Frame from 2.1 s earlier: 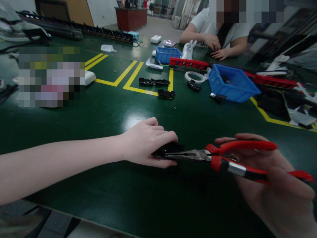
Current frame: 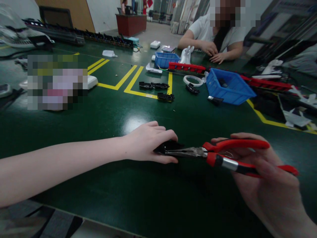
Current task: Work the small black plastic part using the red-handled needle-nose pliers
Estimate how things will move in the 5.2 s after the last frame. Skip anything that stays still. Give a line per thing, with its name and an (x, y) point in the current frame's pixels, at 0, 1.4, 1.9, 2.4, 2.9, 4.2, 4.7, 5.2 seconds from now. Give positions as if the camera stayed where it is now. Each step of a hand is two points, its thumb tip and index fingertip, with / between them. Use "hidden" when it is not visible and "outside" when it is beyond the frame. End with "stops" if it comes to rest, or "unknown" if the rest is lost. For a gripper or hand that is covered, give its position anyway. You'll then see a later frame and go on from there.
red-handled needle-nose pliers: (222, 155) (223, 159) (218, 150) (219, 154) (216, 154) (225, 133) (211, 130) (202, 127)
right hand: (248, 151)/(236, 135) (253, 161)/(239, 137) (243, 148)/(237, 135) (247, 156)/(239, 136) (238, 158)/(233, 133) (240, 135)/(249, 122) (215, 144)/(234, 121) (204, 140)/(211, 119)

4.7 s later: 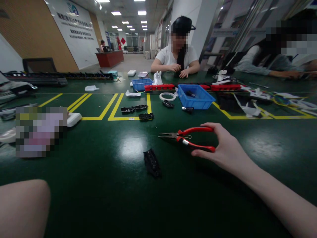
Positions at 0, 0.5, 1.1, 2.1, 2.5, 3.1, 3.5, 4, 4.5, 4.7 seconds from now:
red-handled needle-nose pliers: (185, 138) (179, 136) (176, 132) (183, 130) (181, 133) (182, 139) (184, 138) (183, 140) (179, 143) (179, 144)
small black plastic part: (152, 163) (152, 163) (154, 158) (155, 158) (153, 154) (158, 150) (156, 148) (156, 153) (157, 155) (157, 155)
right hand: (190, 150)/(200, 126) (183, 148)/(184, 128) (173, 137)/(173, 127) (174, 132)/(179, 129) (184, 127)/(180, 132) (187, 134)/(178, 132) (189, 132)/(180, 130) (187, 134)/(180, 133) (182, 136)/(176, 136) (181, 137)/(177, 139)

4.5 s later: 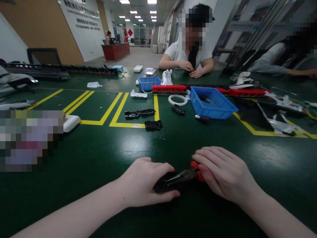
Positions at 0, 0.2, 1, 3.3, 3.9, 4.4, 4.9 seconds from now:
red-handled needle-nose pliers: (196, 171) (195, 173) (197, 170) (197, 156) (199, 159) stops
small black plastic part: (165, 182) (165, 183) (165, 182) (164, 176) (164, 176) (169, 178) (161, 171)
right hand: (201, 164)/(191, 161) (199, 165)/(191, 164) (200, 162)/(193, 161) (200, 150)/(196, 152) (199, 151)/(196, 153) (205, 152)/(198, 154) (201, 154)/(196, 154)

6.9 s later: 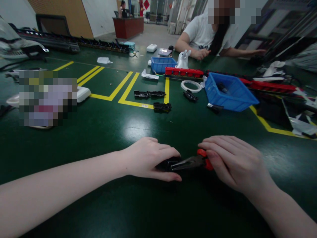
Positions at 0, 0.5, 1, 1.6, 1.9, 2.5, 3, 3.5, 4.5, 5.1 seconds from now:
red-handled needle-nose pliers: (204, 159) (202, 160) (197, 156) (198, 157) (199, 156) (200, 161) (201, 162) (205, 161) (207, 165) (205, 164)
small black plastic part: (167, 165) (168, 164) (167, 159) (166, 154) (164, 154) (166, 158) (168, 156) (168, 156) (168, 160) (167, 161)
left hand: (180, 181)/(178, 159) (180, 180)/(178, 159) (181, 178)/(170, 156) (181, 173)/(161, 153) (182, 174)/(160, 155) (182, 180)/(165, 156) (182, 177)/(168, 153) (183, 179)/(168, 155) (181, 188)/(169, 158) (181, 189)/(168, 158)
right hand: (207, 150)/(200, 148) (205, 149)/(199, 150) (191, 157)/(197, 154) (188, 159)/(196, 155) (190, 156)/(197, 152) (191, 159)/(198, 156) (194, 162)/(201, 159) (198, 161)/(201, 154) (194, 173)/(203, 156) (205, 158)/(203, 159)

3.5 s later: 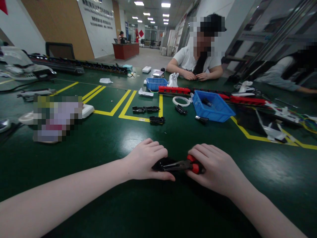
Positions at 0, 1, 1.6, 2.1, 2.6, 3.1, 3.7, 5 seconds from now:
small black plastic part: (164, 165) (164, 168) (164, 169) (163, 169) (162, 173) (162, 174) (161, 172) (163, 164)
left hand: (175, 182)/(163, 162) (174, 190)/(163, 164) (174, 191)/(163, 165) (175, 192)/(162, 166) (174, 196)/(161, 169) (174, 199)/(162, 170) (175, 192)/(160, 171) (174, 179)/(159, 163)
right hand: (188, 166)/(190, 160) (184, 175)/(191, 161) (191, 161)/(192, 163) (194, 158)/(192, 158) (190, 162)/(189, 163) (189, 164)/(191, 166) (191, 164)/(191, 164) (193, 160)/(189, 158)

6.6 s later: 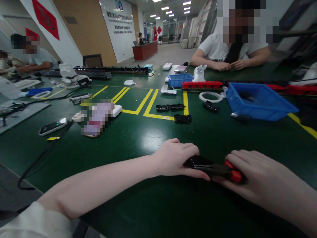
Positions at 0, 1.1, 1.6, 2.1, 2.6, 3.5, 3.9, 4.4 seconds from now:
red-handled needle-nose pliers: (232, 172) (246, 174) (245, 171) (243, 158) (236, 157) stops
small black plastic part: (197, 164) (196, 168) (198, 172) (197, 169) (209, 178) (206, 174) (204, 176) (193, 174)
left hand: (213, 182)/(194, 160) (213, 190)/(195, 165) (216, 197)/(197, 168) (206, 184)/(198, 161) (234, 195)/(233, 173) (193, 165)/(208, 157) (195, 182)/(217, 162) (195, 192)/(211, 160)
right hand: (221, 173)/(229, 169) (241, 168)/(243, 170) (244, 166)/(245, 166) (235, 157)/(237, 153) (235, 156)/(232, 145) (220, 159)/(227, 149) (226, 164)/(229, 141) (237, 167)/(241, 151)

